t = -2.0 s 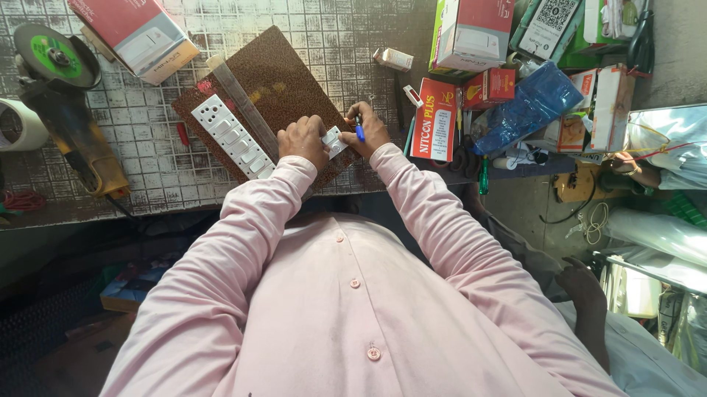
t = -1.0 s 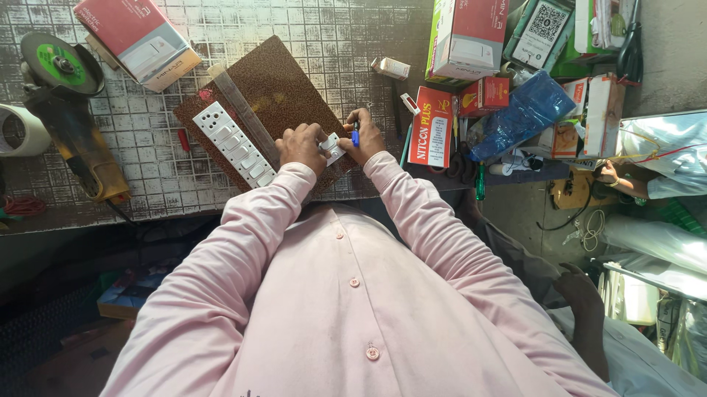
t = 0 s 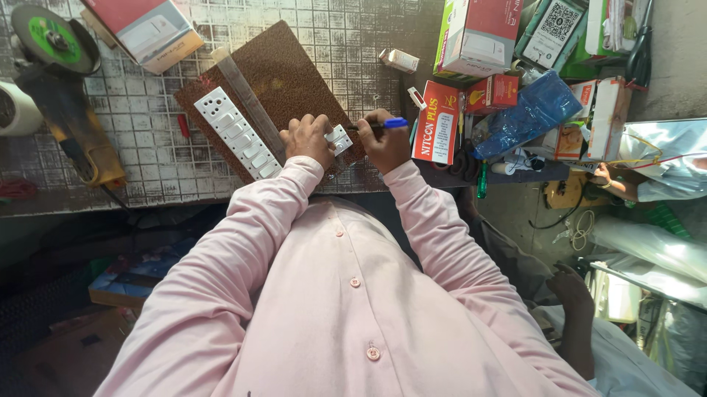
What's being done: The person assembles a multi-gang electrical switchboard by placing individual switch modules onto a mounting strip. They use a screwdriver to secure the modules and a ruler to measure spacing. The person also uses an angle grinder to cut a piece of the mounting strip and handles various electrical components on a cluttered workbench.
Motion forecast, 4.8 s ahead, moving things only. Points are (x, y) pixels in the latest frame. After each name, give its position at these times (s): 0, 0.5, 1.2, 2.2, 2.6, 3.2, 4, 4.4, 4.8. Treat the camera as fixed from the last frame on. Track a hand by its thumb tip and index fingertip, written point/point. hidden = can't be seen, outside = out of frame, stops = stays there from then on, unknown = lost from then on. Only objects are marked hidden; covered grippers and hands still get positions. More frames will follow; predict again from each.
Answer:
brown laminate board: (276, 108) (276, 108) (276, 108) (284, 118) (267, 116) (256, 129) stops
white switch and socket strip: (237, 133) (237, 133) (237, 133) (251, 149) (264, 164) (257, 175) stops
transparent ruler: (250, 101) (250, 101) (250, 101) (266, 125) (259, 133) (245, 146) stops
pen with blue cap: (379, 125) (377, 125) (348, 144) (377, 157) (360, 88) (353, 105) hidden hidden hidden
angle grinder with green disc: (66, 99) (66, 99) (66, 99) (66, 99) (66, 99) (68, 90) (357, 98) (363, 35) (340, 23)
small white switch module: (335, 136) (337, 134) (332, 133) (365, 93) (366, 93) (367, 93) hidden hidden hidden
small white module with dark back: (342, 143) (344, 141) (334, 153) (401, 137) stops
left hand: (330, 149)/(328, 133) (334, 146)/(330, 131) (333, 139)/(328, 129) (220, 65)/(187, 58) (213, 133)/(179, 129) (132, 140)/(68, 137) (336, 174)/(338, 151) (342, 127)/(350, 119) (335, 116)/(339, 110)
right hand: (360, 121)/(364, 121) (360, 116)/(361, 110) (338, 149)/(342, 141) (359, 154)/(373, 145) (350, 88)/(352, 74) (376, 103)/(366, 78) (351, 122)/(338, 105) (354, 14)/(361, 7) (326, 2)/outside

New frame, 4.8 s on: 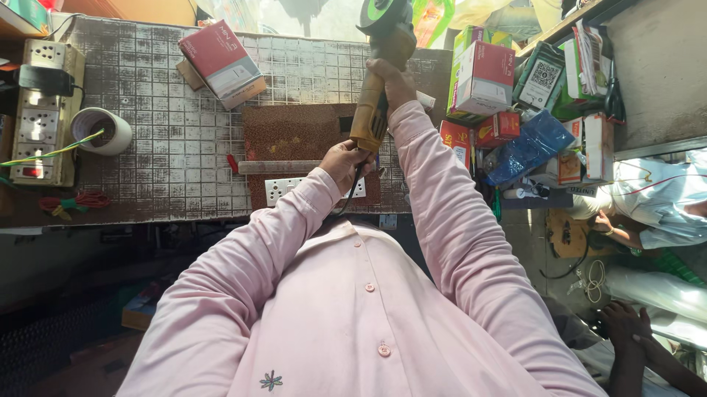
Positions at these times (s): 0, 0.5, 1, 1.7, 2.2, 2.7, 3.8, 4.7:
angle grinder with green disc: (381, 72) (407, 73) (551, 60) (575, 72) (447, 44) (424, 36) (415, 121) (388, 88)
left hand: (369, 147)/(371, 143) (317, 223)/(315, 202) outside outside (22, 147)/(11, 150) (23, 132)/(18, 129) (397, 203)/(402, 201) (385, 165)/(389, 166)
right hand: (371, 58)/(374, 58) (404, 84)/(398, 83) outside/(556, 0) (593, 22)/(578, 29) (447, 48)/(428, 63) (423, 26)/(404, 46) (409, 125)/(411, 116) (376, 87)/(379, 82)

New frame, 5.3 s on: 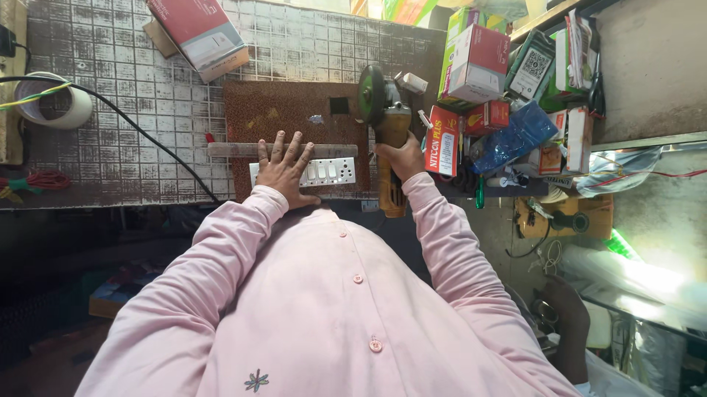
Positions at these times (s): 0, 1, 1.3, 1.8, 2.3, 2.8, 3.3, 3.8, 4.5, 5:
angle grinder with green disc: (389, 135) (378, 139) (378, 139) (378, 137) (377, 135) (377, 139) (382, 127) (313, 95) (97, 65) (134, 76)
left hand: (318, 206)/(311, 143) (320, 206)/(314, 146) (320, 205)/(314, 145) (322, 206)/(315, 146) (323, 205)/(316, 145) (325, 206)/(318, 145) (333, 199)/(316, 138) (315, 157)/(324, 160) (150, 96)/(86, 91) (159, 108)/(107, 107)
right hand: (377, 148)/(389, 134) (370, 151)/(389, 138) (371, 151)/(389, 138) (370, 149)/(387, 136) (371, 146)/(392, 132) (373, 150)/(395, 136) (382, 133)/(390, 123) (339, 75)/(318, 87) (379, 210)/(375, 188) (369, 274)/(367, 280)

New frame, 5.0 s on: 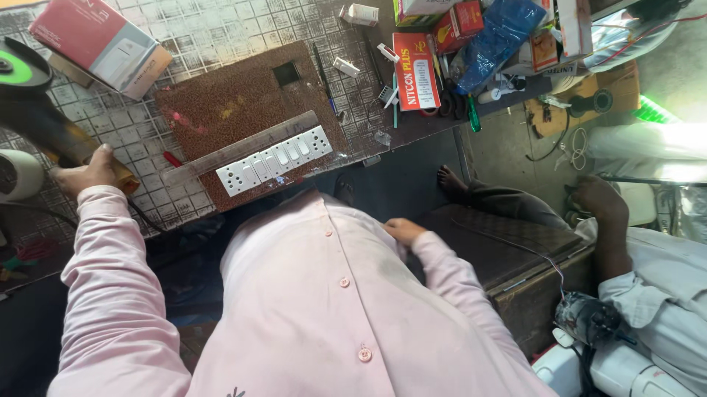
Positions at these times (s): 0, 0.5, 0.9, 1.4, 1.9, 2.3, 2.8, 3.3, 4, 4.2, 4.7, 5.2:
angle grinder with green disc: (53, 121) (44, 113) (47, 119) (74, 145) stops
flat dark metal file: hidden hidden hidden hidden hidden hidden (417, 134) (412, 132) (354, 79) (301, 58) (291, 64) (292, 56)
left hand: (109, 139)/(62, 156) (109, 138)/(26, 166) (107, 140)/(33, 163) (259, 174)/(225, 155) (185, 194)/(170, 200) (192, 184)/(157, 184) (325, 113)/(269, 79) (246, 94)/(168, 65) (283, 106)/(211, 70) (288, 107)/(214, 67) stops
right hand: (384, 229)/(385, 234) (403, 218)/(407, 201) (388, 170)/(388, 168) (396, 104)/(399, 100) (444, 118)/(445, 116) (399, 154)/(402, 139) (403, 137)/(422, 126) (406, 143)/(416, 127) (348, 56)/(349, 66) (314, 57)/(310, 51) (313, 62)/(321, 58) (317, 38)/(318, 36)

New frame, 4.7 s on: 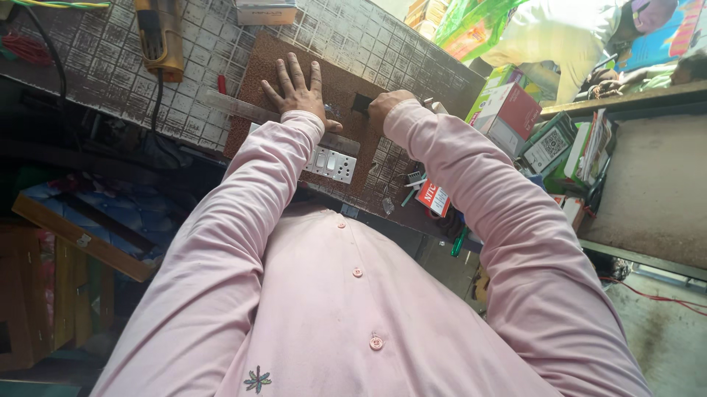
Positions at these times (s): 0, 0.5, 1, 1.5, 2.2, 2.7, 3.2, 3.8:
brown laminate board: (309, 112) (309, 112) (309, 112) (309, 112) (309, 112) (301, 122) (325, 134) (326, 127)
small white switch module: (401, 138) (401, 138) (401, 138) (401, 138) (401, 138) (401, 138) (401, 138) (361, 110)
small white module with dark back: (416, 180) (416, 180) (416, 180) (416, 180) (416, 180) (415, 181) (418, 176) (414, 112)
flat dark metal file: (366, 107) (370, 102) (375, 97) hidden hidden (403, 162) stops
left hand: (340, 128)/(314, 60) (341, 129)/(314, 60) (343, 130)/(317, 60) (346, 131)/(319, 60) (333, 117)/(304, 54) (254, 83)/(218, 73) (290, 101)/(265, 74) (369, 109)/(372, 110)
right hand: (381, 119)/(387, 121) (398, 107)/(399, 106) (397, 101)/(401, 103) (390, 112)/(387, 101) (385, 187)/(382, 191) (404, 185)/(411, 180) (403, 181)/(415, 165) (398, 120)/(407, 94)

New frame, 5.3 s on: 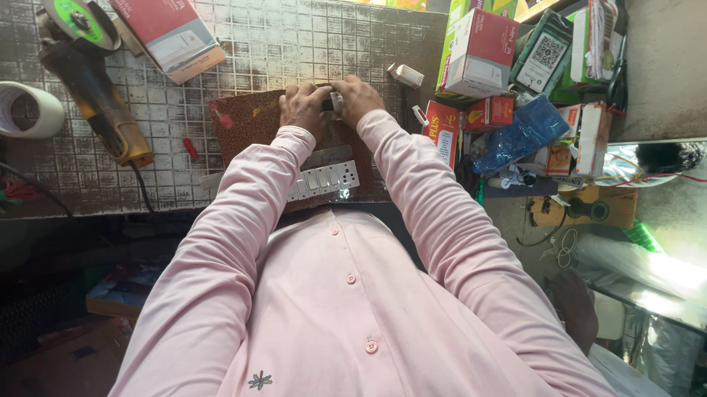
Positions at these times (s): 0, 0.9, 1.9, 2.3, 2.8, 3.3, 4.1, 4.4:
small white switch module: (328, 104) (327, 108) (324, 108) (322, 115) (321, 123) stops
small white module with dark back: (337, 104) (340, 102) (335, 107) (333, 115) (331, 122) stops
left hand: (330, 116)/(330, 94) (317, 120)/(313, 86) (325, 126)/(321, 97) (324, 134)/(321, 105) (325, 143)/(322, 113) (325, 140)/(322, 118) (327, 135)/(316, 114) (327, 134)/(307, 91)
right hand: (334, 110)/(332, 87) (330, 115)/(336, 110) (339, 113)/(335, 98) (335, 124)/(336, 112) (335, 132)/(335, 119) (335, 131)/(335, 120) (364, 102)/(362, 98) (353, 109)/(356, 87)

